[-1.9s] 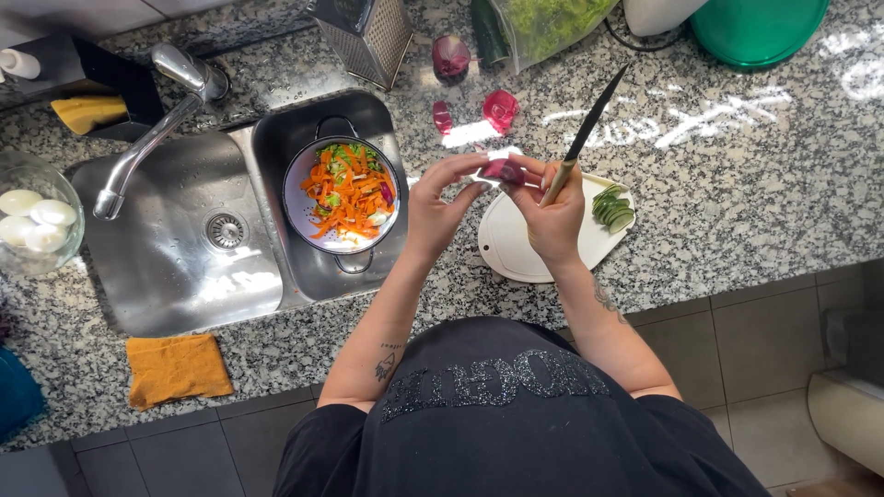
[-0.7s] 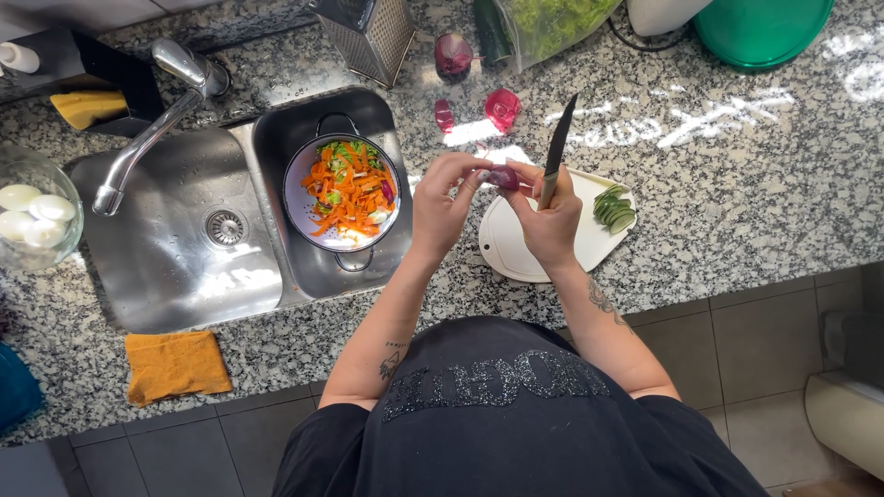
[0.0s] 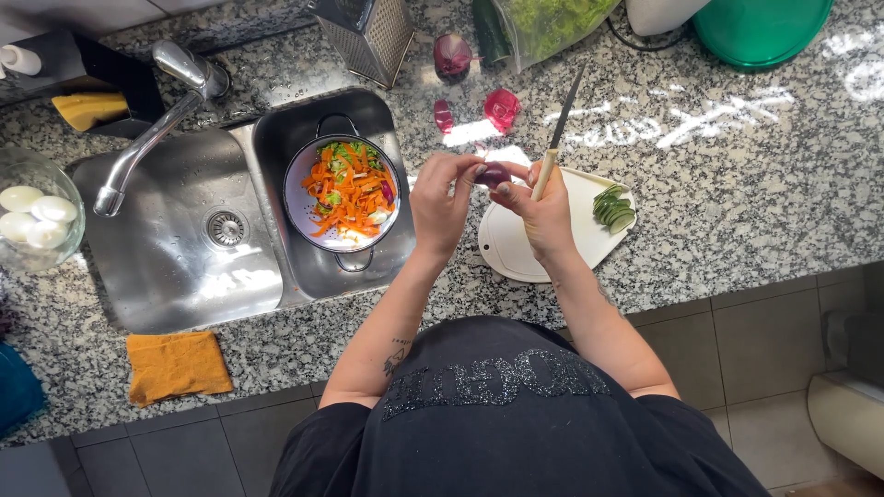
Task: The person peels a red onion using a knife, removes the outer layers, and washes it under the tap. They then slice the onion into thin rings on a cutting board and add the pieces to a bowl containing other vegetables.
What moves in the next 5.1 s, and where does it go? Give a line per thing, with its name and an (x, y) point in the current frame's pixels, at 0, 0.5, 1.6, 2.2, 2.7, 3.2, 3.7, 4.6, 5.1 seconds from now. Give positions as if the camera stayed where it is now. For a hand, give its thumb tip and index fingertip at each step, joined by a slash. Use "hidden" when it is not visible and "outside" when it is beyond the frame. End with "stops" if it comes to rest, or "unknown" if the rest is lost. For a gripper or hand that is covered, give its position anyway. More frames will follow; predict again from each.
red onion half: (492, 174) (504, 170) (495, 175) (501, 174) (524, 158) (517, 160) (514, 168) (444, 168) (444, 169)
kitchen knife with cream handle: (557, 138) (574, 135) (567, 134) (561, 133) (591, 127) (585, 128) (583, 125) (478, 180) (475, 183)
large red onion peel: hidden hidden hidden (480, 156) (488, 127) (497, 133) stops
left hand: (478, 162)/(480, 160) (488, 169)/(483, 165) (479, 164)/(478, 158) (469, 146)/(468, 144) (481, 114)/(481, 97) (505, 148)/(503, 141) (467, 124)/(450, 154) (456, 184)/(442, 149) (457, 178)/(449, 158)
right hand: (498, 181)/(529, 176) (495, 184)/(540, 176) (494, 187)/(534, 178) (499, 190)/(537, 173) (522, 174)/(563, 158) (508, 183)/(555, 158) (505, 188)/(555, 161) (494, 214)/(483, 189) (486, 214)/(475, 189)

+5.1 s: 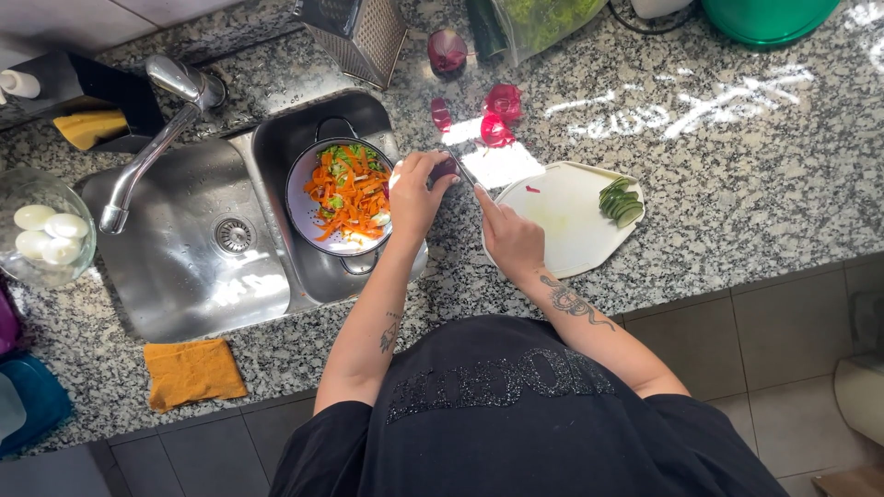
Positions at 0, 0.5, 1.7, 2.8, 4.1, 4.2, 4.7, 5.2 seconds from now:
red onion half: (442, 170) (440, 168) (444, 171) (444, 174) (494, 194) (493, 195) (492, 201) (488, 201)
kitchen knife with cream handle: (474, 184) (468, 178) (469, 177) (481, 186) (547, 171) (550, 169) (545, 174) (541, 175)
left hand: (456, 179)/(447, 158) (455, 179)/(445, 157) (458, 180)/(444, 160) (457, 184)/(444, 157) (480, 206)/(468, 189) (477, 202)/(467, 192) (477, 202)/(467, 200) (471, 198)/(473, 208)
right hand: (486, 215)/(474, 190) (481, 208)/(466, 185) (481, 212)/(468, 185) (495, 222)/(484, 198) (502, 192)/(530, 192) (501, 194)/(532, 193) (500, 200)/(528, 199) (500, 199)/(523, 199)

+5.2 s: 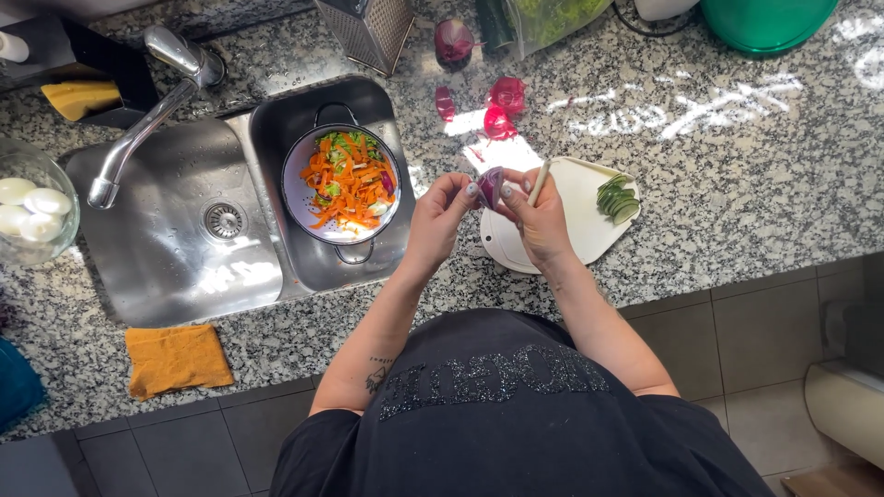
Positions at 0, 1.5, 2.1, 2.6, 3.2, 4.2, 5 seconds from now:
red onion half: (493, 188) (500, 181) (505, 185) (508, 179) (517, 178) (518, 188) (508, 205)
kitchen knife with cream handle: (546, 164) (538, 166) (533, 164) (535, 167) (546, 162) (589, 147) (602, 196)
thin red onion peel: hidden (476, 170) (468, 175) (465, 195) hidden (479, 145) (479, 145)
left hand: (477, 183)/(478, 194) (475, 180)/(467, 179) (484, 182)/(481, 165) (480, 181)/(482, 174) (505, 196)/(508, 145) (503, 206)/(506, 169) (490, 201)/(496, 191)
right hand: (504, 186)/(527, 187) (517, 176)/(501, 181) (526, 183)/(497, 181) (535, 173)/(492, 178) (546, 171)/(504, 178) (515, 200)/(555, 183) (487, 235)/(550, 219)

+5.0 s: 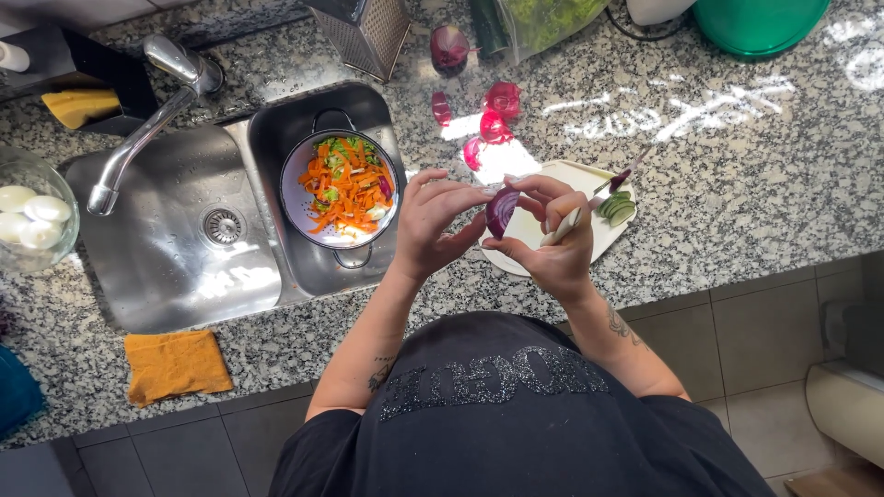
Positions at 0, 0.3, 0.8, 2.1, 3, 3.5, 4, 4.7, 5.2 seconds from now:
red onion half: (503, 211) (503, 215) (515, 210) (463, 189) (463, 189) (463, 189) (458, 192) (451, 181) (341, 232)
kitchen knife with cream handle: (594, 202) (602, 215) (590, 158) (509, 174) (537, 167) (513, 160) (544, 119) (546, 131) (501, 186)
thin red onion peel: (472, 153) (472, 153) (472, 153) (471, 147) (462, 131) (454, 127) stops
left hand: (485, 207)/(490, 197) (485, 206)/(490, 201) (500, 226)/(496, 193) (478, 157)/(459, 153) (465, 160)/(458, 141) (441, 167)/(427, 150) (467, 215)/(456, 169) (465, 201)/(451, 157) (337, 245)/(349, 205)
right hand: (482, 241)/(543, 224) (479, 248)/(542, 232) (526, 232)/(551, 206) (523, 191)/(525, 190) (525, 192)/(543, 191) (524, 188)/(533, 183) (535, 131)/(539, 139) (522, 138)/(544, 152) (487, 194)/(500, 203)

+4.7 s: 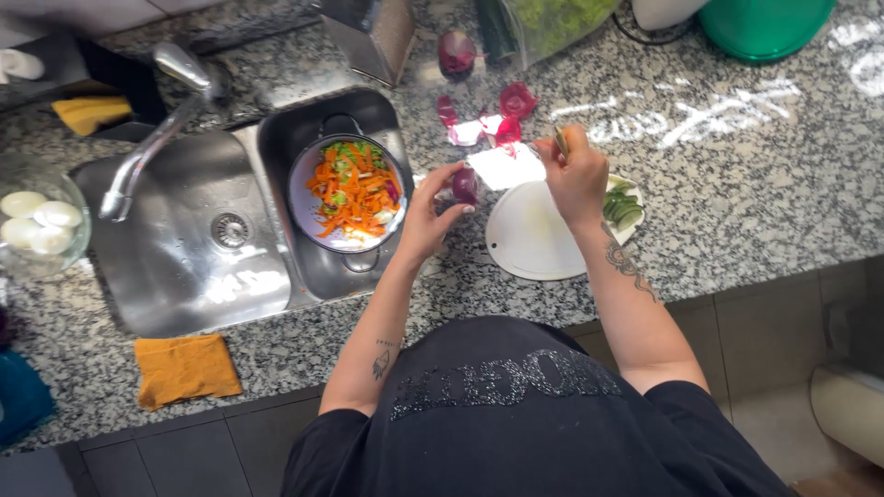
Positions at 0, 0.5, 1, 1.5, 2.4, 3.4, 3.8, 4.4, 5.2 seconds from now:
red onion half: (464, 185) (357, 237) (506, 291) (208, 282) (145, 221) (173, 269) (278, 262) (552, 226) (552, 225)
kitchen knife with cream handle: (558, 135) (510, 194) (611, 319) (241, 185) (151, 88) (192, 129) (436, 306) (603, 297) (579, 255)
chrome faucet lever: (178, 64) (178, 64) (178, 64) (178, 64) (167, 47) (188, 60) stops
left hand: (477, 205)/(463, 162) (352, 249)/(363, 210) (481, 279)/(518, 271) (193, 280)/(223, 269) (130, 219)/(175, 207) (196, 273)/(176, 254) (298, 268)/(278, 242) (548, 240)/(555, 205) (550, 236)/(559, 208)
right hand: (534, 143)/(556, 156) (500, 198)/(513, 207) (603, 343)/(590, 342) (281, 180)/(256, 168) (208, 70)/(138, 43) (240, 144)/(227, 113) (437, 315)/(438, 288) (598, 324)/(603, 304) (573, 284)/(574, 261)

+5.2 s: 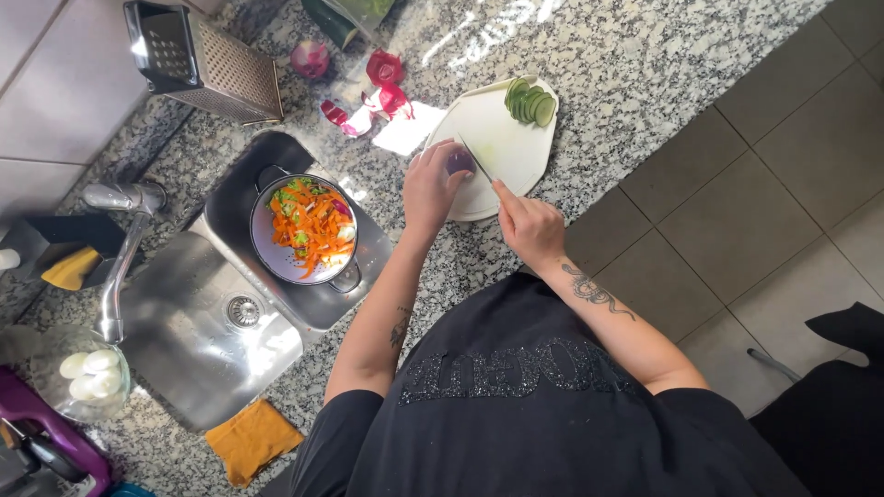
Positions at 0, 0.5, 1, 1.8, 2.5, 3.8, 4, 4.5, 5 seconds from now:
red onion half: (459, 162) (459, 164) (460, 163) (458, 159) (459, 159) (402, 175) (383, 190) (384, 180) (387, 169)
kitchen knife with cream handle: (486, 174) (486, 174) (484, 172) (484, 173) (490, 186) (596, 110) (589, 102) stops
white electric kettle: (273, 33) (273, 33) (273, 33) (273, 33) (273, 33) (273, 33) (273, 33) (273, 33) outside
left hand: (470, 173)/(460, 144) (471, 177)/(460, 149) (470, 177)/(460, 151) (471, 175)/(456, 151) (468, 174)/(456, 151) (417, 187)/(407, 158) (396, 199)/(384, 171) (404, 188)/(378, 151) outside
right hand: (506, 204)/(493, 182) (506, 208)/(493, 184) (506, 207)/(491, 185) (506, 200)/(492, 184) (508, 215)/(494, 196) (607, 142)/(605, 119) (521, 151)/(504, 115) outside outside

